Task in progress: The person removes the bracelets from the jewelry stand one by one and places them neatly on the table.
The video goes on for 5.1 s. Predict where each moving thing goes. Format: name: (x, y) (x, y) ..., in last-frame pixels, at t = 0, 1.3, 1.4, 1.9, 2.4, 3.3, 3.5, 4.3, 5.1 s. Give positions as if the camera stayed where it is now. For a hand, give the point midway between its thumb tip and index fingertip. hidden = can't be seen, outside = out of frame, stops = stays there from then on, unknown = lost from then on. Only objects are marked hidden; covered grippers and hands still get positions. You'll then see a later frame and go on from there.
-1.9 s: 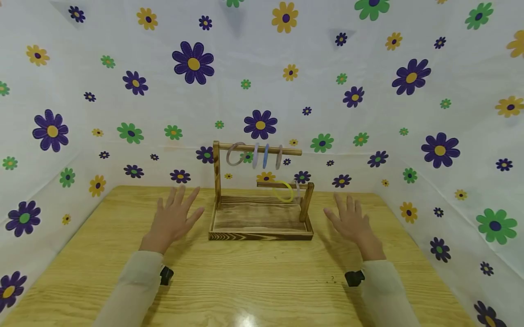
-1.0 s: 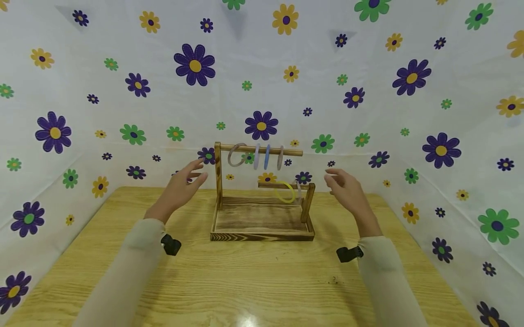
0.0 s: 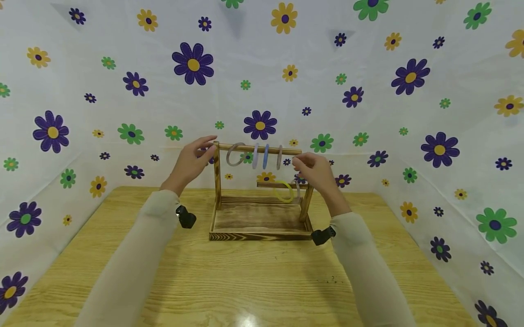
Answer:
pinkish-brown bracelet: (279, 157) (277, 157) (277, 157) (278, 157) (279, 157) (280, 158) (280, 158) (287, 158) (299, 159)
right hand: (294, 159) (274, 157) (274, 157) (275, 159) (277, 159) (280, 159) (282, 159) (291, 159) (303, 159)

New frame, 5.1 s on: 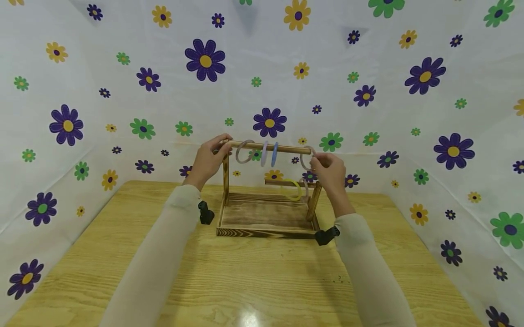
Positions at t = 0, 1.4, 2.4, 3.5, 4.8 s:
pinkish-brown bracelet: (308, 157) (327, 169) (331, 184) (332, 205) (333, 220)
right hand: (312, 158) (332, 169) (337, 181) (337, 199) (337, 212)

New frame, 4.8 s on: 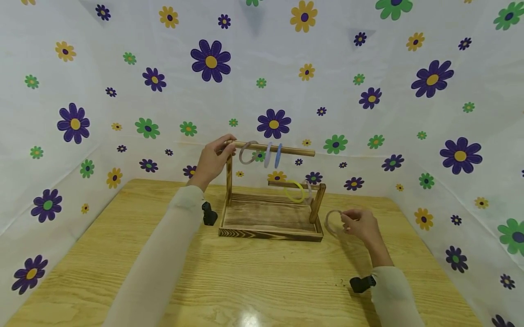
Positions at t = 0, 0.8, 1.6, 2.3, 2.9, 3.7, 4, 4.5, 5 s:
pinkish-brown bracelet: (336, 223) (336, 227) (337, 232) (339, 237) stops
right hand: (340, 214) (341, 218) (344, 224) (344, 229) stops

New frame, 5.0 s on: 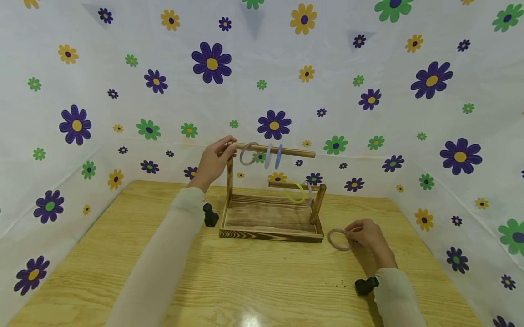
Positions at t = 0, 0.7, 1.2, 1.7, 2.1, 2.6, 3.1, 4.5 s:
right hand: (345, 231) (341, 207) (327, 185) (306, 176) (295, 168) (284, 164) (278, 163) (288, 162)

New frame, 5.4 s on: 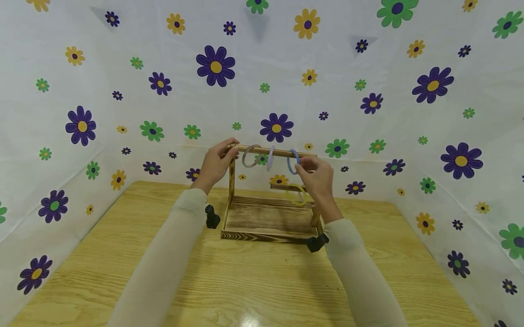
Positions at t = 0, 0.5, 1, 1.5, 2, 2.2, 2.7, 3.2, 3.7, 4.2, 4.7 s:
blue bracelet: (293, 162) (299, 162) (304, 163) (311, 164) (320, 165) (322, 166) (332, 168) (338, 176) (346, 185) (352, 194) (356, 201)
right hand: (297, 163) (303, 164) (309, 165) (316, 164) (323, 166) (327, 166) (336, 169) (342, 177) (350, 187) (357, 195) (361, 200)

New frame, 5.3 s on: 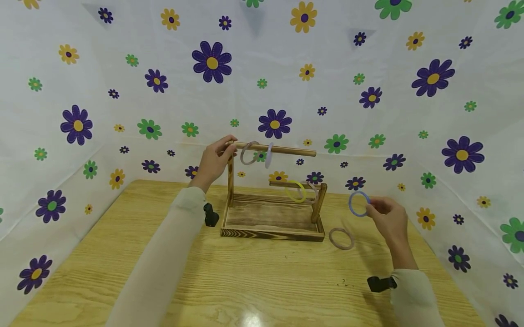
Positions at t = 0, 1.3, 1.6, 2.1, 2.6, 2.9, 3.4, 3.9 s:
blue bracelet: (359, 203) (363, 214) (364, 218) (366, 225) (368, 229) (368, 232) stops
right hand: (365, 201) (369, 210) (370, 214) (373, 220) (375, 223) (376, 225) stops

